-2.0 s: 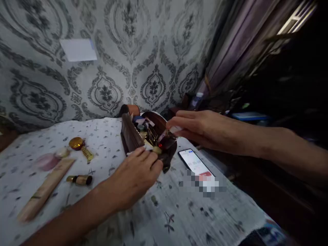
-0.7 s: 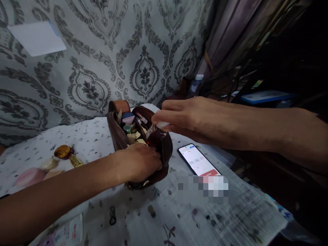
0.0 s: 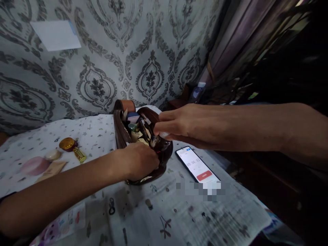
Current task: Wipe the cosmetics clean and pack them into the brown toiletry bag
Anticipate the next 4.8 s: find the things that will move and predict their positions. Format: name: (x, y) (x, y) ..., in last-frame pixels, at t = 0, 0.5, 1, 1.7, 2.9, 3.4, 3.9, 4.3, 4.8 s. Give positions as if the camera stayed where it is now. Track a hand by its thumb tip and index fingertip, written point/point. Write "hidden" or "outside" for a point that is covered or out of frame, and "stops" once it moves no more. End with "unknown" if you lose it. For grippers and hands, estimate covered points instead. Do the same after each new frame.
dark bottle with white cap: (160, 140) (155, 142) (157, 141) (154, 145) (160, 152) hidden hidden hidden hidden
right hand: (164, 136)/(164, 142) (148, 133)/(161, 143) (159, 132)/(156, 142) (153, 139)/(155, 147) (162, 150)/(159, 156) (160, 152)/(156, 153) (165, 154)/(154, 148) (163, 147)/(160, 146) (162, 142)/(162, 145)

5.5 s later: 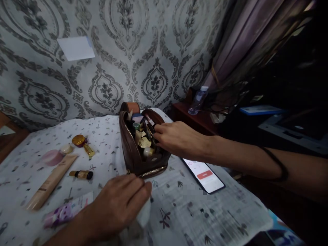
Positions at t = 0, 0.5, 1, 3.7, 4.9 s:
white wipe: (144, 212) hidden hidden (141, 214) (139, 217)
small container with round cream cap: (148, 152) (146, 150) (150, 144) hidden hidden
left hand: (143, 193)/(151, 188) (145, 210)/(149, 210) (142, 205)/(145, 208) (145, 211)/(146, 208) (142, 217)/(146, 207)
right hand: (158, 141)/(159, 143) (148, 152)/(148, 148) (154, 146)/(150, 148) (137, 156)/(138, 160) (140, 156)/(139, 156)

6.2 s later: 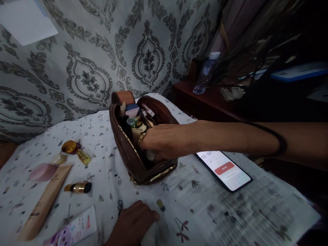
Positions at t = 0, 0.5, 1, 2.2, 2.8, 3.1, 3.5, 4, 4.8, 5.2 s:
white wipe: (151, 235) (150, 238) (151, 230) outside outside (58, 226) (55, 216) (40, 171) (89, 214) (82, 229)
round pink jar: (43, 172) (43, 172) (43, 172) (43, 172) (43, 172) (43, 172) (43, 172) (46, 171) (103, 208) (97, 220)
white and purple tube: (73, 229) (73, 229) (73, 229) (75, 219) (65, 240) outside (74, 240) (71, 244) outside outside
left hand: (156, 228)/(157, 221) (152, 234)/(159, 220) (149, 232)/(159, 210) (64, 243)/(68, 220) (73, 238)/(62, 210) (64, 219)/(70, 218) (52, 211)/(56, 204) (49, 171)/(41, 167) (96, 216)/(93, 204) (80, 211)/(86, 202)
right hand: (158, 156)/(154, 158) (157, 152)/(150, 158) (114, 192)/(133, 173) outside outside outside (90, 241)/(79, 234) (87, 245)/(80, 235) (95, 237)/(87, 204) outside/(81, 213)

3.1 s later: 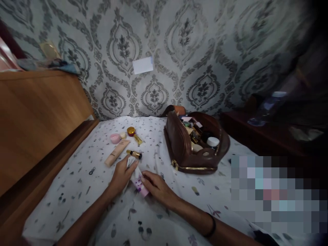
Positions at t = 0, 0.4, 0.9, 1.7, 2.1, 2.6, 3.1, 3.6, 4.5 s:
white wipe: (132, 163) (122, 162) (116, 137) (150, 165) (145, 170) (141, 169) (150, 171) (152, 169) (147, 169)
round pink jar: (115, 138) (115, 138) (116, 139) (153, 170) (150, 174) (150, 170) (155, 172) (157, 166) (153, 166)
white and purple tube: (139, 182) (134, 177) (133, 177) (138, 184) (141, 188) stops
left hand: (137, 159)/(135, 163) (122, 158)/(123, 156) (120, 138)/(115, 135) (156, 166)/(150, 162) (149, 158)/(147, 159) (144, 154)/(149, 156) (157, 176)/(158, 159) (155, 176)/(158, 157) (159, 181)/(148, 148)
right hand: (139, 177)/(140, 183) (142, 184)/(137, 176) (141, 183)/(138, 176) (147, 182)/(148, 160) (141, 188)/(144, 162) (144, 181)/(147, 163) (149, 178)/(149, 164) (151, 174)/(151, 158) (151, 173)/(150, 160)

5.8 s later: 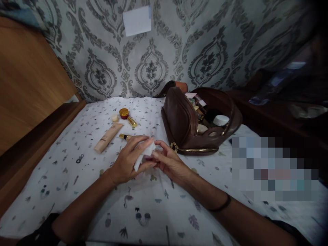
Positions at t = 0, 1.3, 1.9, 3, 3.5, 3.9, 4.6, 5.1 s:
white wipe: (144, 155) (141, 162) (136, 159) (139, 160) hidden hidden (111, 113) (121, 116)
round pink jar: (154, 152) (190, 128) (214, 97) hidden hidden hidden (194, 104) (194, 104)
red jar with gold lid: (124, 113) (124, 113) (124, 113) (124, 113) (124, 113) (124, 113) (124, 113) (130, 116)
left hand: (154, 163)/(156, 138) (153, 157)/(151, 156) (153, 156)/(148, 152) (154, 157)/(149, 157) unknown
right hand: (152, 152)/(152, 145) (192, 141)/(200, 117) (211, 103)/(218, 94) (186, 104)/(186, 99) (194, 105)/(191, 102) (205, 83)/(197, 91) (148, 145)/(145, 143) (150, 148)/(146, 148)

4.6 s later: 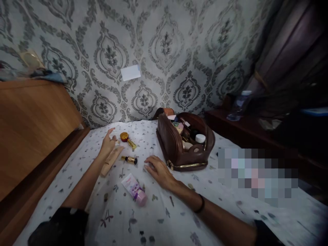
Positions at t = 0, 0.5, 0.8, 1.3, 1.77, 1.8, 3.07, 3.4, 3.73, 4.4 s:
white wipe: (114, 138) (122, 140) (127, 142) (137, 166) (132, 165) (132, 169) (141, 171) (139, 169) (142, 163) (141, 162)
red jar with gold lid: (125, 137) (130, 140) (134, 142) (148, 162) (141, 169) (141, 170) (148, 165) (147, 167) stops
right hand: (147, 165)/(144, 163) (149, 168)/(146, 168) (148, 163)/(145, 156) (148, 166)/(146, 158) (142, 179)/(142, 164) (142, 179)/(141, 164) (147, 168)/(147, 160) (147, 166)/(144, 158) (147, 167)/(146, 161) (148, 166)/(146, 162)

